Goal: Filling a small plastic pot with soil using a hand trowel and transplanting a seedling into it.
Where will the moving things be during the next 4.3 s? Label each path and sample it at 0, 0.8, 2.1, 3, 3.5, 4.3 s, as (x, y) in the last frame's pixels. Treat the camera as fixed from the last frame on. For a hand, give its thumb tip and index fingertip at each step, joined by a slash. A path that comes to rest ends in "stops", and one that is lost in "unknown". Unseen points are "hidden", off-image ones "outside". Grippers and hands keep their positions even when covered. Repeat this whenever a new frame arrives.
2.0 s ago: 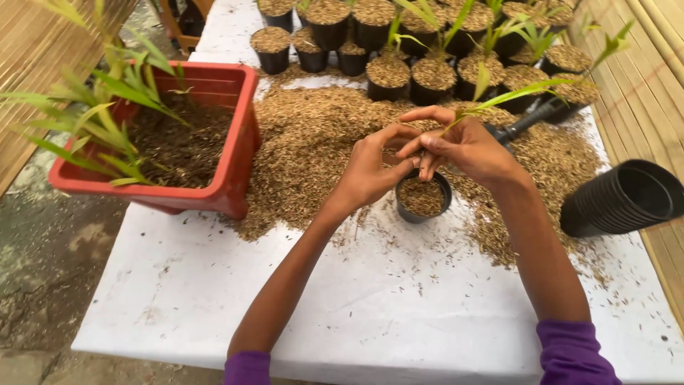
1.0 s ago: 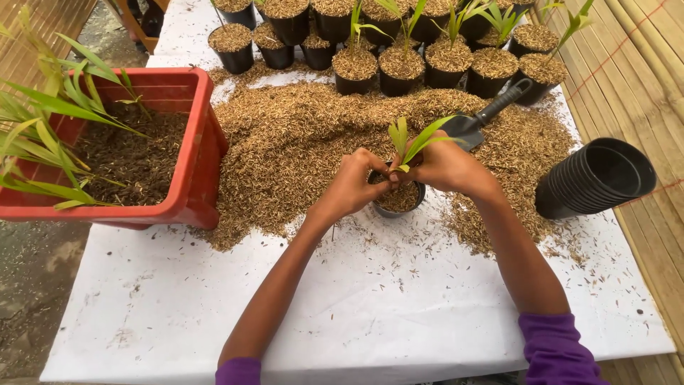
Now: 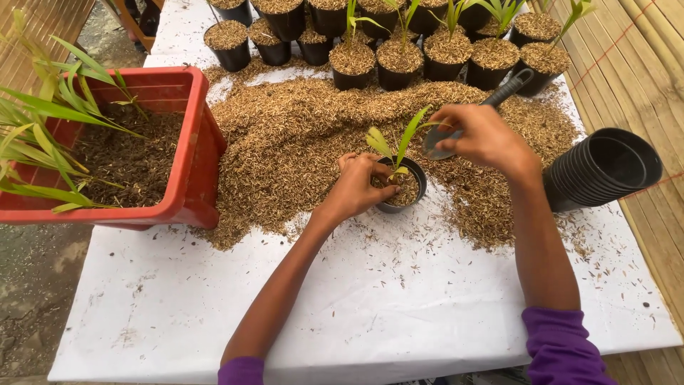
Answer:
dark hand trowel: (481, 109) (471, 130) (409, 143) (442, 121) (470, 150) (447, 136)
right hand: (440, 156)/(429, 134) (492, 136)/(486, 120) (413, 144)/(409, 139) (466, 126)/(455, 108) (491, 153)/(492, 144) (472, 139)/(471, 133)

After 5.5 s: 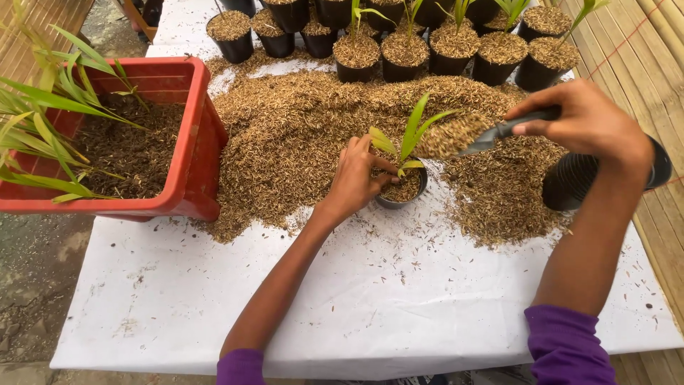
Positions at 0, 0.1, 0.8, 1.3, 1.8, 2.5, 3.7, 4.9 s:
dark hand trowel: (489, 136) (500, 146) (470, 166) (463, 170) (462, 171) (487, 142) (407, 134) (429, 119)
left hand: (397, 185)/(397, 174) (396, 185)/(396, 175) (391, 183)/(397, 170) (390, 183)/(394, 172) (383, 173)/(398, 161) (395, 185)/(400, 161) (402, 205)/(396, 139) (399, 202)/(399, 127)
right hand: (514, 135)/(506, 122) (523, 145)/(513, 131) (508, 159)/(490, 157) (494, 167)/(477, 166) (499, 163)/(476, 164) (529, 139)/(506, 130) (407, 143)/(403, 135) (448, 135)/(445, 114)

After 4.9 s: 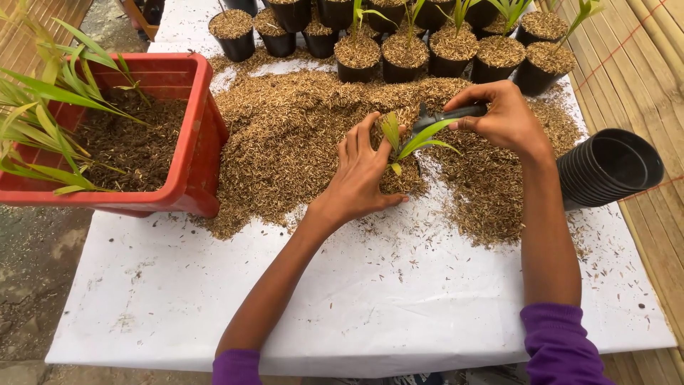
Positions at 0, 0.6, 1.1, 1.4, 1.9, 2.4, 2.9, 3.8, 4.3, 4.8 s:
green seedling: (400, 150) (400, 150) (400, 150) (400, 150) (400, 150) (400, 150) (400, 150) (394, 150) (393, 155) (370, 130)
small black plastic pot: (399, 182) (399, 182) (399, 182) (399, 182) (399, 182) (399, 182) (388, 178) (387, 178) (388, 179) (368, 164)
dark hand trowel: (430, 119) (436, 110) (434, 130) (433, 134) (432, 136) (435, 137) (452, 151) (456, 158) (464, 154) (465, 197)
left hand: (399, 200)/(400, 126) (380, 199)/(389, 129) (374, 195)/(395, 130) (372, 195)/(394, 131) (368, 194)/(395, 135) (375, 199)/(387, 132) (393, 203)/(383, 134) (396, 204)/(382, 146) (398, 202)/(377, 147) (386, 183)/(351, 141)
right hand: (448, 134)/(445, 114) (463, 126)/(461, 100) (456, 133)/(450, 117) (451, 138)/(446, 123) (449, 144)/(442, 127) (456, 143)/(450, 127) (476, 158)/(472, 143) (481, 158)/(477, 155) (498, 158)/(487, 148) (506, 191)/(487, 184)

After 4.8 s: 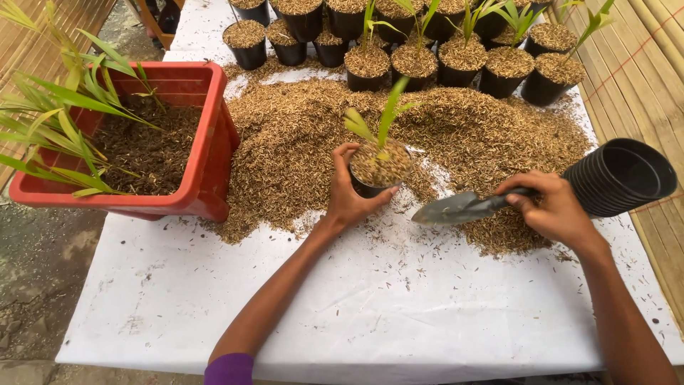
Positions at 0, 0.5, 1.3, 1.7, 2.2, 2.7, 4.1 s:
green seedling: (382, 139) (350, 110) (406, 152) (416, 165) (413, 156) stops
small black plastic pot: (378, 172) (358, 152) (395, 185) (405, 191) stops
dark hand trowel: (472, 206) (381, 219) (435, 156) (475, 136) (486, 132) (494, 149) (487, 158)
left hand: (395, 191)/(360, 149) (378, 175)/(332, 127) (410, 210)/(373, 153) (419, 213)/(383, 162) (426, 204)/(386, 158) (424, 205)/(387, 158) (422, 209)/(390, 154)
right hand: (515, 201)/(495, 194) (406, 213)/(396, 209) (455, 154)/(454, 151) (498, 134)/(499, 130) (505, 128)/(496, 122) (509, 142)/(499, 140) (500, 154)/(490, 151)

